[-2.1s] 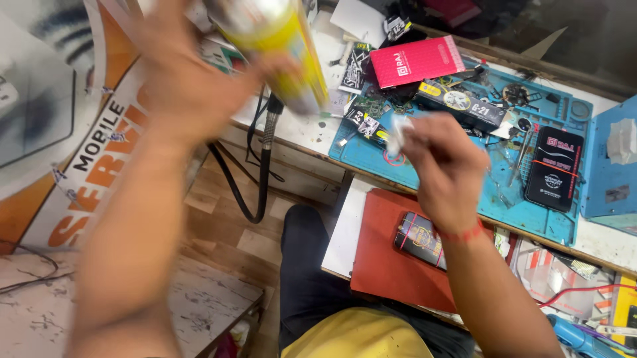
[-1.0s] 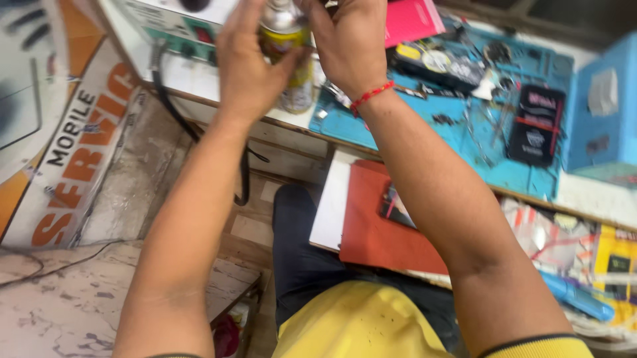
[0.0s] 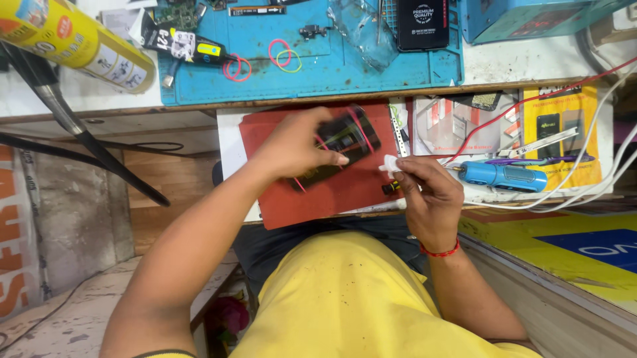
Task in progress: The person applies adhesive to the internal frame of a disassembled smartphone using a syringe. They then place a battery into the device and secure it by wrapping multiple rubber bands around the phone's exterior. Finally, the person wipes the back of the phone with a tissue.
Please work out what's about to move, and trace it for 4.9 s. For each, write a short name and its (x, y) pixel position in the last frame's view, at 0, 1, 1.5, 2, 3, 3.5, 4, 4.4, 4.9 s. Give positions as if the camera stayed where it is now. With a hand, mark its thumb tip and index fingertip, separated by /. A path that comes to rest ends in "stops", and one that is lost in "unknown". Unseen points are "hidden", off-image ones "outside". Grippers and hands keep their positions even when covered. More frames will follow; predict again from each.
black smartphone wrapped in pink and yellow rubber bands: (330, 147) (289, 201) (284, 185) (266, 172) (237, 170) (251, 179) (265, 188) (276, 193) (280, 206)
white tissue: (391, 165) (320, 233) (322, 223) (329, 197) (285, 214) (265, 202) (273, 225) (274, 159) (299, 168)
left hand: (340, 165)/(329, 134) (304, 181)/(308, 149) (305, 160)/(301, 136) (236, 147)/(284, 129) (205, 147)/(248, 123) (217, 160)/(280, 144) (218, 175)/(279, 134) (250, 214)/(294, 144) (276, 210)/(287, 151)
right hand: (395, 173)/(397, 163) (338, 230)/(329, 225) (351, 208)/(335, 209) (330, 217)/(334, 199) (298, 225)/(281, 226) (282, 207)/(263, 203) (286, 220)/(274, 221) (290, 184)/(279, 187) (305, 166)/(302, 158)

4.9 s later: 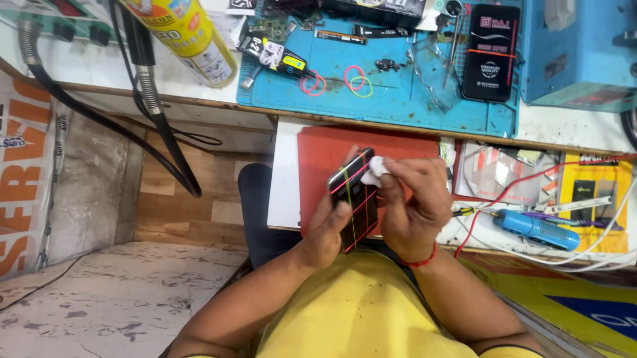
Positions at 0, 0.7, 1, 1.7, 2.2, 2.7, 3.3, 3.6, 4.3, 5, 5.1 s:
black smartphone wrapped in pink and yellow rubber bands: (355, 201) (348, 180) (352, 190) (344, 225) (344, 229) (338, 227) (335, 189) (337, 178) (327, 169) stops
white tissue: (375, 170) (338, 187) (356, 176) (372, 188) (379, 203) (357, 208) (355, 228) (378, 207) (344, 225) (354, 219) (348, 216)
left hand: (343, 205)/(352, 156) (365, 201)/(359, 146) (359, 214)/(364, 152) (324, 195)/(374, 184) (334, 199)/(373, 189) (350, 196)/(359, 181) (336, 158)/(341, 151) (303, 146)/(350, 142) (284, 141)/(330, 138) (283, 143)/(326, 136) (285, 146)/(314, 133)
right hand: (379, 170)/(384, 161) (355, 201)/(341, 192) (366, 190)/(353, 179) (389, 199)/(370, 184) (380, 207)/(379, 196) (385, 208)/(371, 208) (384, 244)/(372, 233) (381, 222)/(391, 223) (361, 229)/(357, 228) (373, 227)/(364, 229) (365, 231)/(354, 230)

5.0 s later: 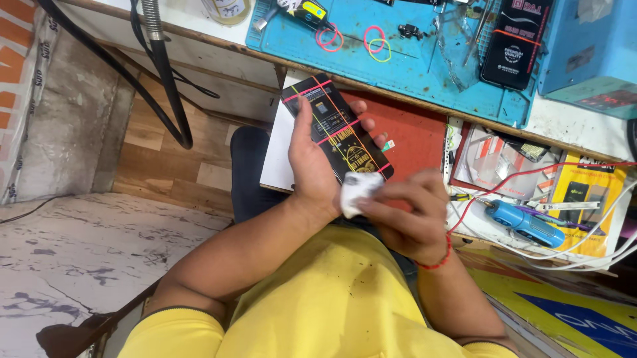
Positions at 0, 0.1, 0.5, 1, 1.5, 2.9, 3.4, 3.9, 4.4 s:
black smartphone wrapped in pink and yellow rubber bands: (335, 133) (334, 134) (351, 147) (365, 161) (381, 199) (344, 173) (360, 186) (370, 191) (379, 222)
white tissue: (359, 192) (354, 188) (344, 176) (354, 179) (393, 141) (368, 214) (396, 170) (400, 195) (408, 205)
left hand: (297, 98)/(345, 98) (298, 103)/(332, 92) (287, 126)/(341, 86) (324, 170)/(362, 112) (346, 174)/(400, 145) (363, 166)/(357, 143) (379, 202)/(373, 164) (385, 206)/(378, 168) (360, 207)/(403, 185)
right hand: (377, 204)/(369, 204) (369, 206)/(359, 202) (353, 188)/(353, 182) (364, 180)/(368, 174) (419, 148)/(429, 144) (375, 214)/(379, 211) (406, 171)/(409, 169) (410, 190)/(413, 186) (420, 202)/(422, 196)

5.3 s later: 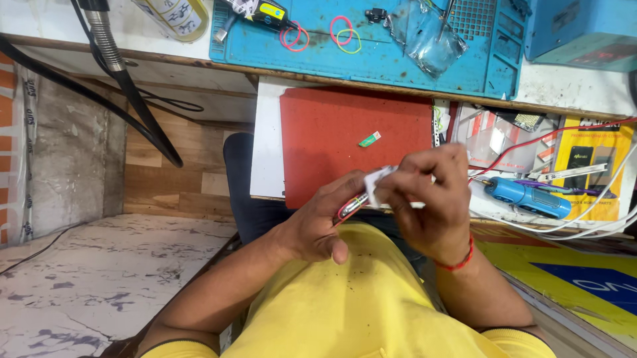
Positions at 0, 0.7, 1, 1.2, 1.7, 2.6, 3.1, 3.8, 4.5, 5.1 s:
black smartphone wrapped in pink and yellow rubber bands: (356, 206) (338, 215) (338, 195) (333, 179) (318, 149) (315, 164) (331, 182) (336, 189) (327, 169) (378, 187)
white tissue: (378, 185) (340, 199) (331, 186) (318, 222) (396, 184) (369, 198) (364, 200) (383, 192) (422, 114) (422, 114)
left hand: (342, 265)/(383, 179) (301, 183)/(369, 148) (299, 158)/(350, 127) (313, 136)/(337, 109) (260, 111)/(300, 103) (270, 121)/(328, 115) (305, 145)/(352, 131) (318, 156)/(366, 133) (274, 138)/(332, 112) (308, 151)/(386, 183)
right hand: (385, 189)/(386, 185) (354, 216)/(341, 211) (348, 196)/(336, 199) (335, 236)/(321, 230) (417, 188)/(421, 184) (376, 196)/(376, 187) (371, 202)/(370, 200) (401, 191)/(396, 185) (406, 160)/(418, 131) (389, 154)/(391, 114)

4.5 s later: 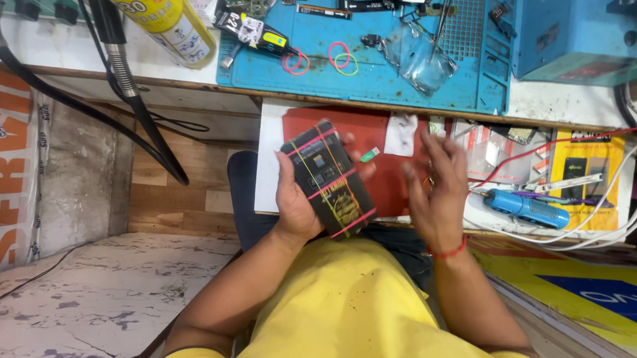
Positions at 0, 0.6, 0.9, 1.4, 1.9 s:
black smartphone wrapped in pink and yellow rubber bands: (328, 180) (378, 195) (357, 190) (356, 195) (352, 186)
left hand: (277, 152)/(332, 126) (310, 164)/(387, 192) (317, 166)/(385, 178) (322, 167)/(385, 190) (313, 170)/(379, 181)
right hand: (405, 168)/(415, 141) (388, 163)/(387, 126) (419, 172)/(414, 172) (396, 204)/(390, 194) (417, 194)/(413, 183)

